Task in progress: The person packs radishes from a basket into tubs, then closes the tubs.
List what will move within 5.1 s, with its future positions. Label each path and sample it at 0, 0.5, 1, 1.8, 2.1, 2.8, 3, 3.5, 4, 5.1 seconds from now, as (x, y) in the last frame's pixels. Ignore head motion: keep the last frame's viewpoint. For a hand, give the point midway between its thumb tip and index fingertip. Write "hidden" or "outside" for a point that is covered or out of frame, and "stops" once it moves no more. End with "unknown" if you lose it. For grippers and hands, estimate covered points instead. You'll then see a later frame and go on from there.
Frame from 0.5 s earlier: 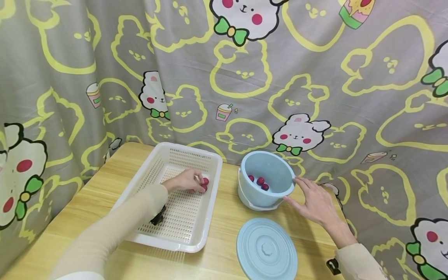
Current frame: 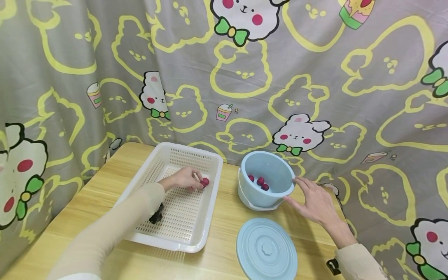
small red radish: (203, 184) (205, 178) (210, 172) (223, 159) (230, 158) (252, 159) (257, 161) (261, 162) (264, 165) hidden
left hand: (202, 186) (204, 180) (210, 173) (223, 160) (230, 159) (253, 160) (257, 162) (261, 163) (265, 167) (268, 171)

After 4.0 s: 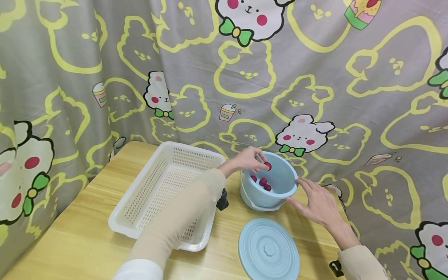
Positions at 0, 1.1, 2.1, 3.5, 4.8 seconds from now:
left hand: (268, 167) (271, 171) (260, 168) (214, 164) (208, 177)

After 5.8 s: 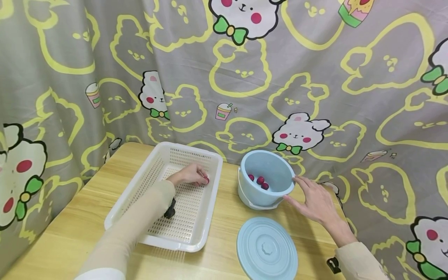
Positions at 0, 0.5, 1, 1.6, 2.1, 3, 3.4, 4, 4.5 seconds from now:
small red radish: (206, 180) (206, 173) (207, 166) (220, 164) (233, 161) (260, 163) (266, 167) (268, 171) hidden
left hand: (207, 182) (207, 174) (208, 168) (221, 164) (235, 162) (262, 164) (268, 169) stops

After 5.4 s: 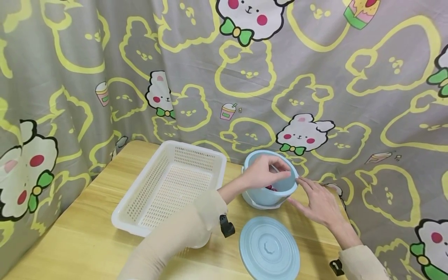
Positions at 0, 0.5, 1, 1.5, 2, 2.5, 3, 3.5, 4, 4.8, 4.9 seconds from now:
left hand: (292, 174) (290, 208) (277, 238) (263, 250) (251, 258) (250, 257) (251, 257) (251, 256) (252, 255) stops
right hand: (295, 190) (296, 202) (293, 224) (291, 243) (291, 253) (292, 260) stops

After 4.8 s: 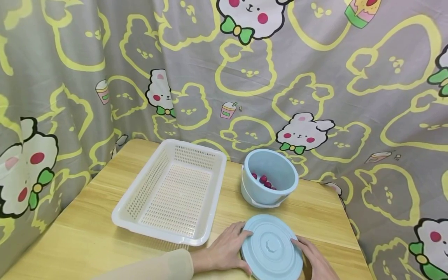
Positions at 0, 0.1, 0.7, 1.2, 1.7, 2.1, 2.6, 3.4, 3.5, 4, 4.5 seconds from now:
light blue round tub lid: (271, 246) (273, 245) (281, 243) (287, 235) (287, 213) (284, 195) (279, 180) (273, 171) stops
left hand: (254, 255) (254, 255) (260, 251) (263, 243) (263, 218) (261, 196) (257, 179) (253, 171) stops
right hand: (291, 260) (293, 259) (306, 256) (312, 251) (312, 233) (309, 214) (300, 196) (292, 186) stops

